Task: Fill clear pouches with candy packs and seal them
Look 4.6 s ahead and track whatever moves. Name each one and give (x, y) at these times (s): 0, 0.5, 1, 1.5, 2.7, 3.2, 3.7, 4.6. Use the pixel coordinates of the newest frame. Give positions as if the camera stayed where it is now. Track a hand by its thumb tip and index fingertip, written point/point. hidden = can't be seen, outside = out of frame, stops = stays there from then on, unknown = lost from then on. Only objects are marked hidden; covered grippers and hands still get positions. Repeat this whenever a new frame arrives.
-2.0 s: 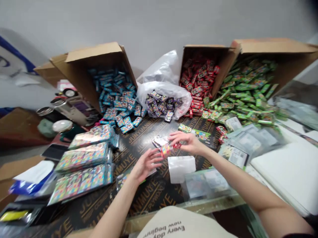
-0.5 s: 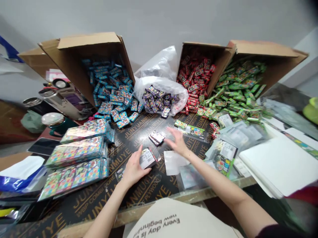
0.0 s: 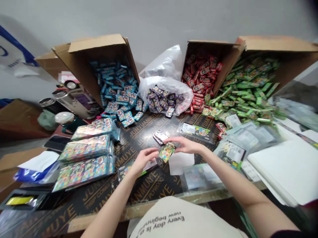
green candy pack: (167, 152) (166, 151) (161, 162) hidden hidden hidden hidden hidden
clear pouch with green and black card: (138, 168) (140, 167) (146, 171) (164, 179) (169, 179) (173, 182) (172, 179) (160, 177)
left hand: (159, 156)/(158, 152) (154, 170)/(151, 150) (151, 177)/(147, 149) (156, 162)/(154, 158) (164, 157)/(163, 153) (166, 160)/(166, 161) (166, 160)/(166, 159) (150, 159)/(149, 157)
right hand: (175, 150)/(167, 140) (166, 160)/(163, 142) (164, 173)/(158, 146) (168, 145)/(173, 138) (170, 152)/(169, 151) (174, 157)/(172, 158) (191, 144)/(189, 143) (179, 150)/(179, 150)

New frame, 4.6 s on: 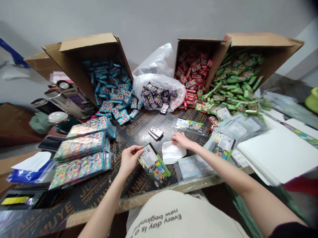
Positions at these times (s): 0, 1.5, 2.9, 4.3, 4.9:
clear pouch with green and black card: (154, 165) (145, 163) stops
white sticker sheet: (173, 152) (184, 138) (168, 147) (177, 163) (176, 163)
left hand: (145, 151)/(144, 149) (183, 148)/(183, 141) (161, 142)/(158, 142) (169, 150)/(170, 153) (171, 153)/(172, 153)
right hand: (174, 143)/(174, 143) (184, 152)/(186, 149) (183, 150)/(185, 149) (170, 152)/(169, 153) (178, 150)/(172, 142)

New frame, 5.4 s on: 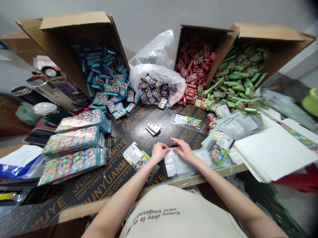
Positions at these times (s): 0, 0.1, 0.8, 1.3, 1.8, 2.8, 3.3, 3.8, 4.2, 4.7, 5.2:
clear pouch with green and black card: (140, 161) (140, 161) (140, 161) (140, 161) (141, 165) (145, 172) (145, 173) (145, 174) (134, 155) (146, 157) (140, 174)
left hand: (169, 149)/(169, 150) (169, 150)/(169, 150) (170, 151)/(169, 151) (170, 151)/(169, 151) (137, 150)/(133, 143) (144, 149)/(147, 149) (147, 153)/(150, 151) (149, 152)/(147, 152) (128, 142)/(128, 140) (136, 155)/(127, 145) (145, 153)/(148, 150)
right hand: (176, 149)/(171, 140) (176, 149)/(170, 139) (175, 149)/(169, 138) (177, 153)/(172, 146) (180, 147)/(182, 136) (152, 138)/(150, 124) (149, 146)/(144, 130) (148, 148)/(146, 131) (160, 132)/(167, 118) (155, 147)/(155, 125) (155, 150)/(154, 138)

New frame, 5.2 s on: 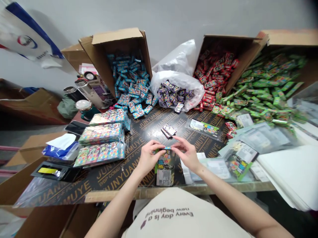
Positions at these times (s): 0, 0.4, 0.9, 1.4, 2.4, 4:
clear pouch with green and black card: (165, 167) (163, 168) (163, 168) (152, 163) hidden hidden
clear pouch with green and black card: (205, 128) (205, 128) (205, 128) (205, 128) (165, 156) (169, 147)
left hand: (164, 151)/(167, 148) (162, 152)/(164, 152) (162, 153)/(160, 152) (148, 163)/(149, 155) (157, 136)/(175, 141) (165, 148)/(165, 149)
right hand: (174, 150)/(173, 139) (169, 142)/(169, 139) (159, 149)/(164, 150) (168, 136)/(167, 134) (182, 155)/(171, 150) (173, 160)/(170, 152)

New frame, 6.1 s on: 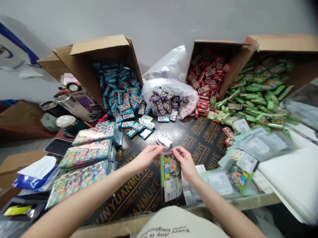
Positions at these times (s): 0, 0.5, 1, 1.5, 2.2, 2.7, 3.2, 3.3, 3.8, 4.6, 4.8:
clear pouch with green and black card: (171, 176) (175, 195) (175, 200) (175, 201) (140, 175) (131, 176) (143, 174) (146, 174) (151, 175) (147, 181) (147, 181)
blue candy pack: (146, 134) (146, 134) (146, 134) (146, 134) (144, 135) (153, 170) (175, 166) (176, 165) (171, 169) hidden hidden
purple candy pack: (164, 141) (164, 141) (164, 141) (164, 141) (164, 141) (164, 141) (164, 141) (164, 141) (164, 141) (166, 164) (168, 166)
left hand: (163, 149)/(165, 150) (166, 167)/(168, 166) (169, 180)/(169, 176) (167, 185)/(169, 185) (135, 185)/(133, 178) (153, 168)/(152, 162) (158, 185)/(159, 158) (162, 185)/(161, 157) (168, 185)/(160, 153) (163, 157)/(163, 159) (167, 159)/(166, 161)
right hand: (175, 150)/(173, 152) (182, 167)/(178, 163) (182, 176)/(178, 173) (183, 183)/(178, 177) (143, 141)/(148, 125) (155, 186)/(155, 154) (177, 178)/(177, 154) (177, 177)/(178, 154) (174, 187)/(173, 157) (172, 162)/(169, 153) (174, 182)/(173, 151)

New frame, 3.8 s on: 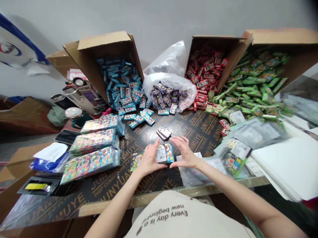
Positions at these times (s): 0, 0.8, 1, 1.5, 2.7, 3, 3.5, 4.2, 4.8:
clear pouch with green and black card: (151, 157) (147, 161) (147, 161) (151, 159) (155, 156) (155, 155) (154, 159) (151, 164) (154, 160)
purple candy pack: (164, 132) (164, 149) (166, 150) (173, 149) hidden hidden hidden hidden hidden
handful of red candy packs: hidden hidden hidden hidden (201, 100) (197, 107) (203, 122) stops
left hand: (166, 166)/(159, 139) (161, 141)/(162, 144) (165, 143)/(164, 146) (160, 167)/(159, 143) (156, 163)/(157, 144) (156, 162)/(158, 145) (166, 160)/(164, 146) (169, 142)/(172, 146) (162, 167)/(159, 144)
right hand: (171, 167)/(170, 141) (170, 146)/(167, 139) (171, 162)/(170, 136) (175, 158)/(171, 141) (192, 107)/(200, 95) (197, 112)/(198, 103) (203, 127)/(201, 118) (178, 159)/(174, 135) (177, 162)/(172, 142)

